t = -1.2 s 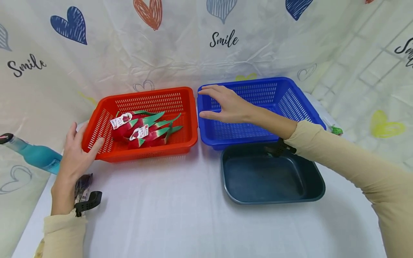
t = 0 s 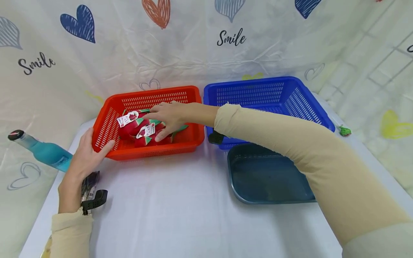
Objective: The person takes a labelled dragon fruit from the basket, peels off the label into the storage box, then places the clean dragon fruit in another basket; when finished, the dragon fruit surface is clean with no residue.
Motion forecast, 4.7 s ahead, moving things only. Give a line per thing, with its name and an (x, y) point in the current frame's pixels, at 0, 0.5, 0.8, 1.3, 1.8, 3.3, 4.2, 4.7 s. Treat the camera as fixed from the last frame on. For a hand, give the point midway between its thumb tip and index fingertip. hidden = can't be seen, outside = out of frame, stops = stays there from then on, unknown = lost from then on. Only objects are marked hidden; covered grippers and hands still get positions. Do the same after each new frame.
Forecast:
red dragon fruit with white label: (154, 135) (154, 135) (154, 135) (154, 135) (154, 135) (154, 135) (153, 133) (149, 125)
right hand: (153, 129) (151, 132) (149, 129) (148, 127) (156, 126) (157, 133) (155, 127) (153, 115)

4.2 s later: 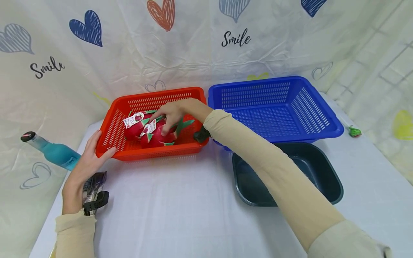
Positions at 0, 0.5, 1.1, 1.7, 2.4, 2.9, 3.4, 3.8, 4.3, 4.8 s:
red dragon fruit with white label: (159, 134) (155, 126) (143, 119) (134, 128) (147, 163) (165, 185) (186, 184) (186, 186) (182, 187) (182, 187)
right hand: (160, 129) (158, 116) (152, 108) (146, 119) (161, 153) (175, 176) (192, 179) (193, 183) stops

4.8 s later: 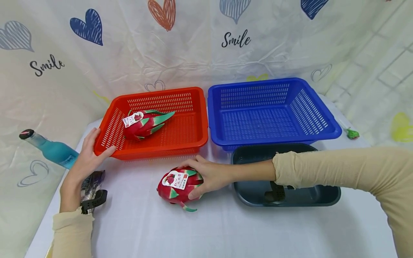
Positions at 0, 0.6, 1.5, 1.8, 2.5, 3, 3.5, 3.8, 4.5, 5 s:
left hand: (109, 137) (146, 151) (180, 183) (182, 182) (183, 179) (184, 175) stops
right hand: (188, 182) (192, 180) (197, 181) (197, 181) (189, 179) (184, 177) (182, 180) (182, 181) (181, 182) (179, 182)

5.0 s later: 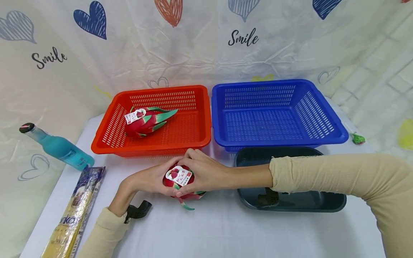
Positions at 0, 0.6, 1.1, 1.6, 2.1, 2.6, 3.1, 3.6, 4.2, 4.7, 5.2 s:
right hand: (181, 182) (180, 175) (183, 169) (184, 168) (183, 168) (184, 168) (184, 169) (184, 168) (184, 168) (184, 168) (182, 170)

